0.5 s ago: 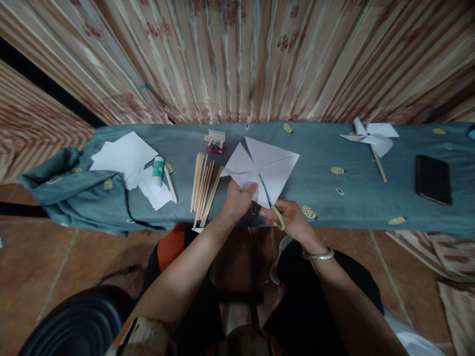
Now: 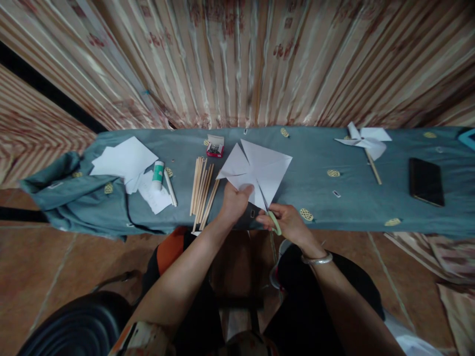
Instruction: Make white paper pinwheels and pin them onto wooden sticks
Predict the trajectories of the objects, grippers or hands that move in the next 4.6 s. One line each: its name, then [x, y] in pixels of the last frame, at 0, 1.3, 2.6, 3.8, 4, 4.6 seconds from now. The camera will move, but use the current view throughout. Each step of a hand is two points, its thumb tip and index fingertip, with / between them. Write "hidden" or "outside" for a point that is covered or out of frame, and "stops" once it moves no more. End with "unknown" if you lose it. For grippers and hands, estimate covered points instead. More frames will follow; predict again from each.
white paper square with diagonal cuts: [254, 172] [265, 185] [253, 186] stops
scissors with light green handles: [269, 214] [307, 180] [303, 178] stops
green and white glue stick: [158, 173] [158, 173] [158, 173] [158, 173] [161, 171] [173, 163]
left hand: [253, 186]/[251, 179] [250, 201]/[255, 183] [259, 209]/[259, 190] [223, 186]/[224, 172] [178, 173]/[173, 157] [175, 173]/[165, 158]
right hand: [256, 219]/[261, 220] [307, 187]/[314, 184] [301, 187]/[308, 185] [251, 190]/[251, 179] stops

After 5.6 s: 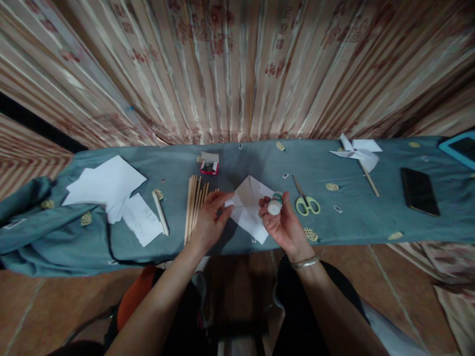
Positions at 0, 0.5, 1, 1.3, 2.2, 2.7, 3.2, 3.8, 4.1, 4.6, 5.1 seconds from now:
green and white glue stick: [276, 203] [275, 199] [284, 197] [294, 198] [270, 199] [267, 207] [262, 209] [262, 209] [262, 210] [261, 210] [269, 206]
white glue stick cap: [229, 203] [229, 185] [226, 186] stops
left hand: [231, 206]/[234, 195] [227, 190]/[231, 178] [227, 192]/[230, 174] [258, 231]/[263, 215] [263, 244]/[263, 220] [257, 219]/[256, 206] [253, 217]/[252, 207] [254, 217]/[252, 207] [254, 219]/[252, 209] [255, 219]/[253, 209] [262, 220]/[256, 203]
right hand: [284, 192]/[270, 199] [282, 194]/[279, 194] [293, 192]/[282, 198] [285, 199]/[285, 196] [260, 205]/[264, 199] [259, 216]/[261, 207] [273, 208]/[274, 202] [276, 207]/[275, 204] [276, 206]/[276, 209] [276, 206]/[273, 207] [272, 206]/[271, 205]

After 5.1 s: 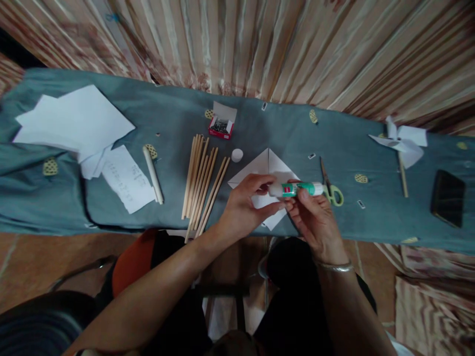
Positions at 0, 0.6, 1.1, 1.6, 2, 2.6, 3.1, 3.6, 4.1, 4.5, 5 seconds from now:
green and white glue stick: [297, 189] [295, 180] [292, 176] [286, 173] [284, 175] [287, 180] [290, 178] [286, 176] [303, 175] [314, 172] [318, 175]
white glue stick cap: [237, 155] [237, 155] [237, 155] [237, 155] [237, 155] [237, 155] [237, 155] [237, 155] [237, 155] [238, 155] [260, 158]
left hand: [283, 204]/[278, 182] [270, 219]/[275, 200] [270, 219]/[275, 200] [269, 219]/[274, 200] [269, 218]/[274, 200] [269, 219]/[276, 199] [269, 219]/[276, 200] [270, 219]/[275, 201] [270, 222]/[276, 199] [239, 168]/[246, 148] [261, 163]/[257, 150]
right hand: [302, 189]/[296, 187] [288, 182]/[291, 181] [283, 177]/[289, 179] [277, 177]/[283, 177] [272, 180]/[279, 178] [276, 182]/[283, 182] [280, 181]/[286, 181] [276, 180]/[281, 178] [302, 168]/[298, 178] [314, 170]/[310, 171] [312, 180]/[309, 172]

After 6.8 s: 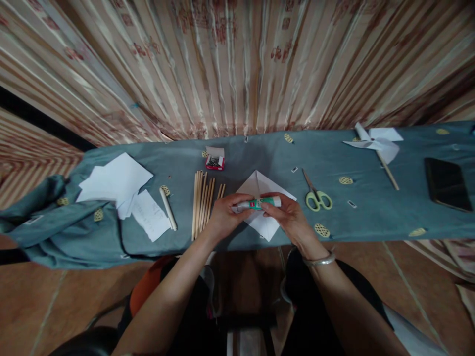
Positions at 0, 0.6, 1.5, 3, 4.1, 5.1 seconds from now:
green and white glue stick: [263, 203] [188, 172] [186, 182] stops
white glue stick cap: [243, 206] [176, 183] [178, 195] stops
left hand: [254, 209]/[254, 201] [185, 182]/[181, 176] [253, 230]/[259, 222] [260, 230]/[266, 221] [257, 223]/[263, 218] [257, 222]/[263, 219]
right hand: [262, 202]/[262, 197] [275, 198]/[273, 192] [278, 214]/[268, 209] [271, 221]/[270, 223] [272, 219]/[269, 219] [274, 223]/[260, 209]

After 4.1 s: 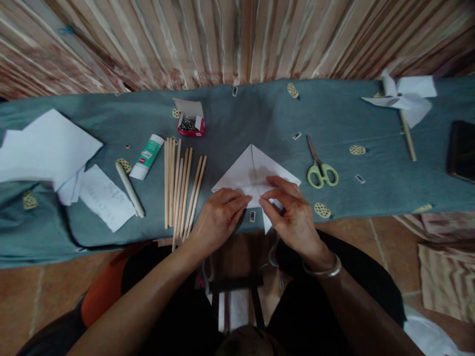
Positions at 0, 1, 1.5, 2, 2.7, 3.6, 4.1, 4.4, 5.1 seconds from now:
left hand: [245, 206]/[253, 199] [245, 205]/[252, 199] [250, 208]/[256, 199] [251, 208]/[255, 201] [251, 207]/[255, 202] [258, 215]/[261, 205] [256, 213]/[257, 210] [254, 219]/[256, 216] [258, 222]/[267, 211]
right hand: [263, 200]/[260, 201] [266, 204]/[249, 188] [265, 204]/[249, 188] [266, 203]/[250, 188] [271, 201]/[255, 181] [288, 200]/[277, 188] [300, 201]/[281, 189] [282, 209]/[277, 202] [269, 198]/[269, 198]

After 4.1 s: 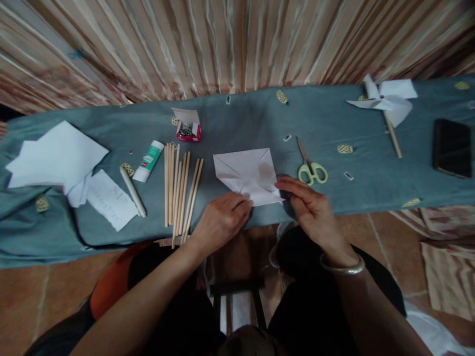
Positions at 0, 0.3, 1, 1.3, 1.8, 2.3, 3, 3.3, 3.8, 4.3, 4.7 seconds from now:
white paper square with diagonal cuts: [250, 179] [254, 183] [253, 183] [253, 182] [252, 181] [252, 181] [252, 181] [251, 181] [252, 180] [259, 183] [254, 180]
left hand: [249, 210]/[251, 207] [248, 216]/[250, 214] [252, 219]/[260, 208] [251, 217]/[258, 210] [252, 215]/[258, 209] [251, 216]/[257, 208] [252, 216]/[257, 209] [252, 215]/[257, 209] [252, 216]/[255, 210] [250, 212]/[254, 207] [235, 196]/[242, 190]
right hand: [291, 198]/[273, 187] [274, 205]/[269, 200] [262, 196]/[262, 197] [262, 196]/[263, 195] [261, 194]/[262, 194] [261, 195]/[262, 195] [261, 194]/[250, 190] [264, 201]/[245, 190] [260, 203]/[241, 185] [278, 183]/[270, 164] [278, 183]/[270, 172]

